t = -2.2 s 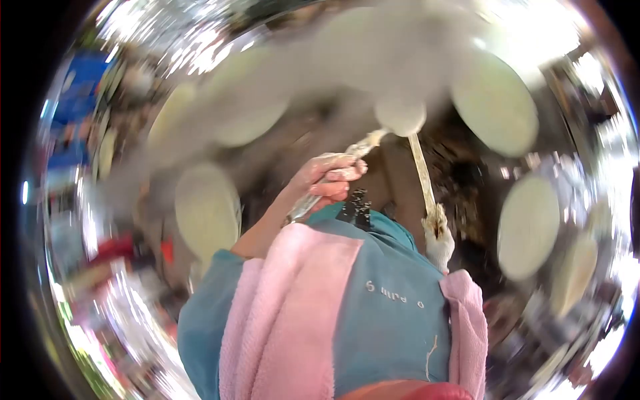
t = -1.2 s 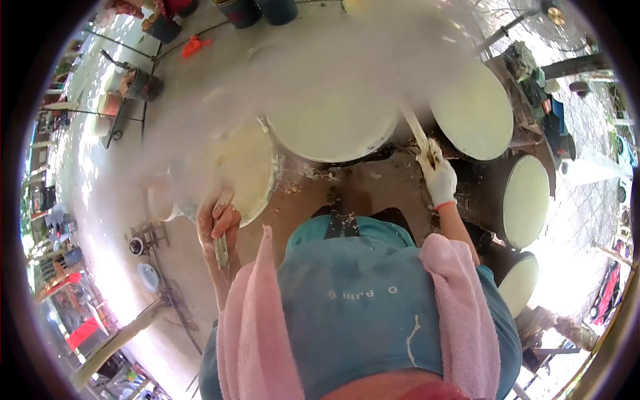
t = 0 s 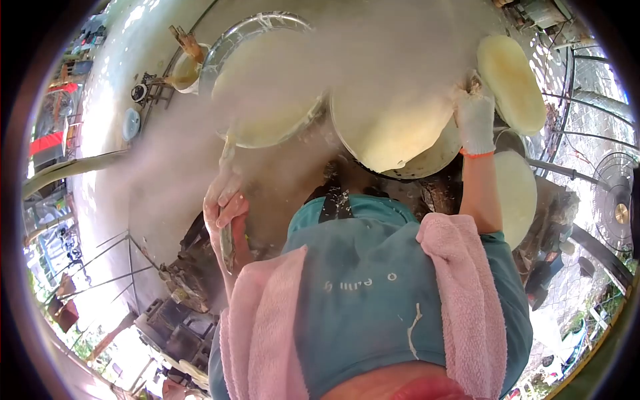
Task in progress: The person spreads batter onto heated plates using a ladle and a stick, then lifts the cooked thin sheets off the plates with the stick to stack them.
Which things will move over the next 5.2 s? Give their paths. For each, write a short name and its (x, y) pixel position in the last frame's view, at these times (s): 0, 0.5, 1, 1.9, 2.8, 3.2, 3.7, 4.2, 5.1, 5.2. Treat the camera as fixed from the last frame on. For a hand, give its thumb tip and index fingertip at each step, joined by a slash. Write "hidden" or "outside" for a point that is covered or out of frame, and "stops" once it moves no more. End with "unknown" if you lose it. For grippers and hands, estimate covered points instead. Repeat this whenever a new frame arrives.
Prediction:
metal ladle: (228, 155) (235, 140) (327, 106) (445, 112) (343, 40) (287, 100) (273, 119) (269, 137) (320, 120) (320, 119)
flat wooden stick: (474, 80) (522, 58) hidden (512, 108) (425, 134) (416, 121) (438, 132) (437, 117) (412, 129) (409, 149)
thin round cooked sheet: (392, 108) (403, 82) (565, 98) (527, 100) stops
left hand: (221, 174)/(237, 165) (232, 157)/(249, 152) (312, 128)/(332, 134) (447, 123)/(441, 131) (344, 66)/(342, 51) (290, 121)/(289, 118) (280, 144)/(278, 141) (274, 158)/(272, 161) (305, 135)/(300, 130) (293, 162)/(288, 156)
right hand: (447, 86)/(450, 75) (483, 79)/(488, 65) (601, 85)/(598, 73) (500, 113)/(508, 103) (418, 159)/(413, 159) (407, 152)/(405, 148) (440, 149)/(441, 138) (443, 141)/(440, 131) (435, 151)/(427, 145) (436, 171)/(429, 167)

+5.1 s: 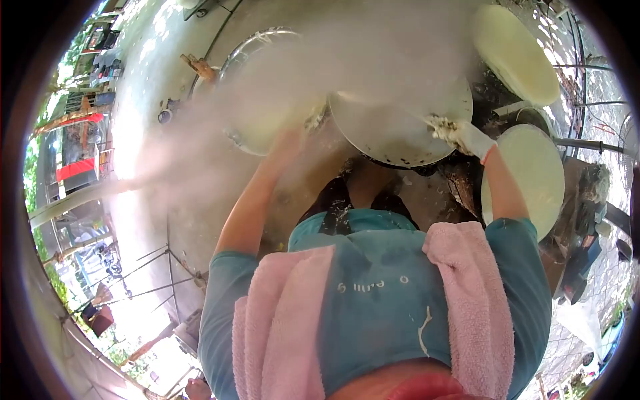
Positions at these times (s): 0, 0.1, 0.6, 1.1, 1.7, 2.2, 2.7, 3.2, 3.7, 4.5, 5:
metal ladle: (318, 118) (320, 118) (253, 121) (228, 141) (264, 154) (274, 158) (270, 165) (287, 154) (284, 159) (378, 115) (322, 96)
flat wooden stick: (412, 114) (413, 135) (327, 138) (353, 146) (436, 168) (460, 156) (472, 103) (451, 154) (471, 157) (414, 166) (412, 171)
left hand: (305, 134)/(302, 131) (300, 162)/(296, 157) (255, 145)/(256, 137) (234, 161)/(234, 158) (274, 182)/(274, 187) (286, 187)/(284, 192) (280, 199)/(280, 201) (294, 182)/(293, 183) (293, 184)/(294, 188) (382, 125)/(380, 130) (295, 100)/(311, 99)
right hand: (439, 132)/(431, 128) (444, 154)/(436, 150) (325, 137)/(321, 142) (355, 159)/(357, 165) (438, 178)/(438, 180) (459, 160)/(459, 164) (470, 84)/(479, 76) (451, 173)/(451, 167) (473, 177)/(468, 172) (410, 199)/(410, 192) (393, 180)/(395, 177)

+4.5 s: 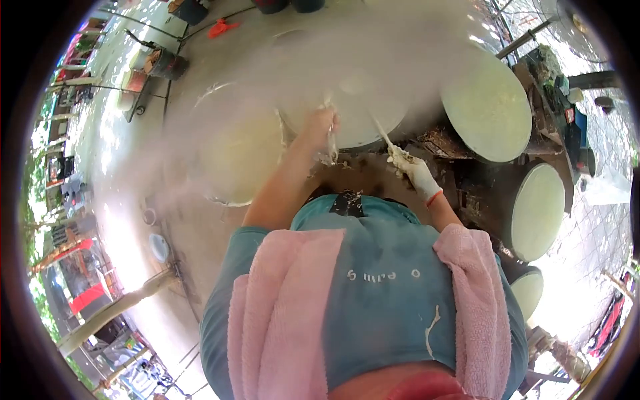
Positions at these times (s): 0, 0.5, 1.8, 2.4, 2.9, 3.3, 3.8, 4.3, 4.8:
metal ladle: (329, 105) (275, 108) (521, 307) (567, 260) (565, 267) (537, 318) (505, 339) (401, 292) (243, 162)
flat wooden stick: (382, 132) (383, 137) (482, 353) outside outside outside outside (482, 348) (321, 198)
thin round cooked sheet: (526, 292) (526, 292) (526, 292) (521, 310) (497, 366) outside outside outside outside
left hand: (337, 111)/(337, 116) (254, 122)/(267, 115) (514, 302)/(511, 316) (565, 255)/(561, 264) (567, 258)/(563, 266) (539, 312)/(534, 318) (502, 340)/(498, 343) (384, 295)/(393, 303) (237, 173)/(235, 172)
right hand: (395, 161)/(392, 156) (371, 153)/(373, 151) (473, 354)/(473, 355) (525, 346)/(528, 347) outside outside outside (443, 358)/(451, 360) (324, 253)/(337, 244)

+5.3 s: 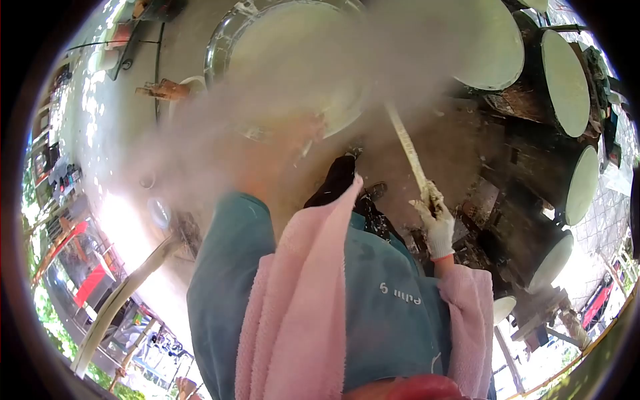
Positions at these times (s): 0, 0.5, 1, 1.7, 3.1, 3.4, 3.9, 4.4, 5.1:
metal ladle: (318, 118) (330, 176) (223, 22) (565, 269) (589, 261) (588, 236) (593, 242) (585, 246) (576, 243)
flat wooden stick: (408, 150) (379, 198) (495, 174) (516, 286) (543, 296) (549, 285) (544, 295) (552, 282) (546, 289)
left hand: (328, 118)/(328, 124) (329, 179)/(327, 180) (223, 27)/(254, 37) (563, 268)/(555, 272) (584, 261)/(586, 259) (583, 239)/(584, 237) (588, 246)/(586, 245) (580, 250)/(578, 249) (575, 242)/(575, 237)
right hand: (418, 203)/(429, 188) (396, 253)/(394, 245) (464, 233)/(486, 219) (490, 294)/(492, 293) (542, 293)/(538, 295) (547, 286)/(543, 285) (542, 298)/(540, 294) stops

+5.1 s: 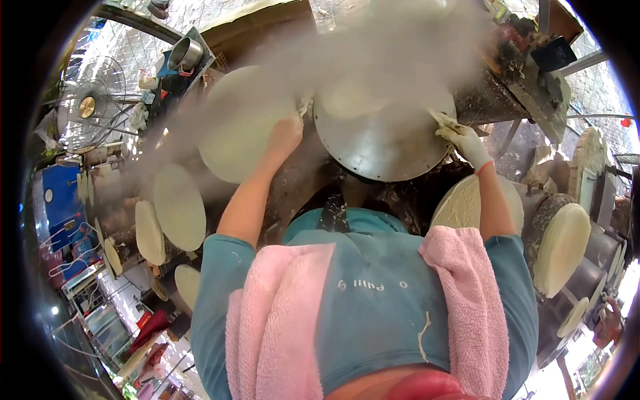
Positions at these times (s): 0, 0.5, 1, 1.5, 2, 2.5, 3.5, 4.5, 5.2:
metal ladle: (303, 108) (316, 175) (243, 152) (239, 166) (264, 184) (266, 183) (323, 149) (320, 128) (398, 188)
flat wooden stick: (432, 113) (408, 168) (344, 160) (380, 185) (421, 182) (453, 158) (435, 189) (397, 193) (458, 309)
left hand: (299, 122)/(294, 124) (300, 196)/(296, 193) (241, 171)/(242, 164) (244, 185)/(243, 184) (274, 207)/(273, 208) (276, 212)/(275, 213) (329, 165)/(322, 173) (309, 132)/(320, 130) (376, 185)/(387, 193)
right hand: (438, 133)/(435, 123) (417, 203)/(411, 189) (335, 166)/(342, 168) (372, 193)/(376, 197) (414, 195)/(415, 192) (443, 141)/(456, 136) (428, 205)/(426, 198) (381, 204)/(382, 199) (448, 297)/(446, 298)

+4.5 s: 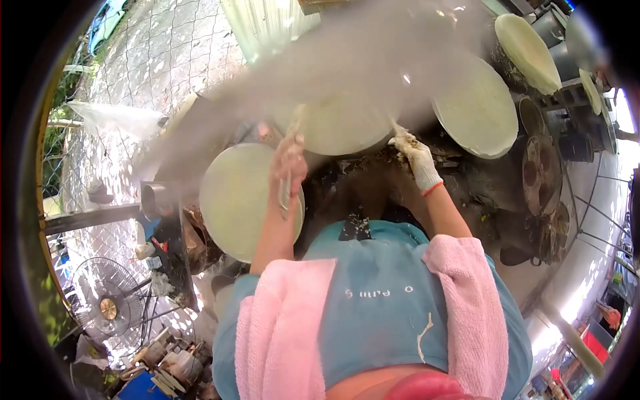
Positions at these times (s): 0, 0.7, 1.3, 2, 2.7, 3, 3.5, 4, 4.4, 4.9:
metal ladle: (295, 128) (386, 107) (460, 84) (440, 62) (468, 60) (480, 53) (484, 48) (497, 55) (526, 79) (489, 81)
flat wooden stick: (393, 124) (525, 162) (523, 133) (562, 95) (553, 68) (549, 59) hidden (540, 54) (545, 84) (514, 132)
thin round cooked sheet: (475, 105) (475, 105) (479, 114) (522, 91) (556, 54) (549, 48) (552, 36) (560, 55) stops
left hand: (290, 138)/(296, 130) (371, 119)/(384, 117) (450, 94)/(464, 98) (433, 70)/(442, 78) (463, 70)/(473, 78) (477, 64)/(489, 72) (483, 60)/(495, 69) (499, 67)/(508, 76) (528, 85)/(529, 100) (490, 92)/(482, 76)
right hand: (393, 143)/(389, 141) (509, 162)/(510, 165) (517, 126)/(520, 128) (552, 95)/(554, 89) (563, 39)/(563, 33) (541, 50)/(539, 45) unknown

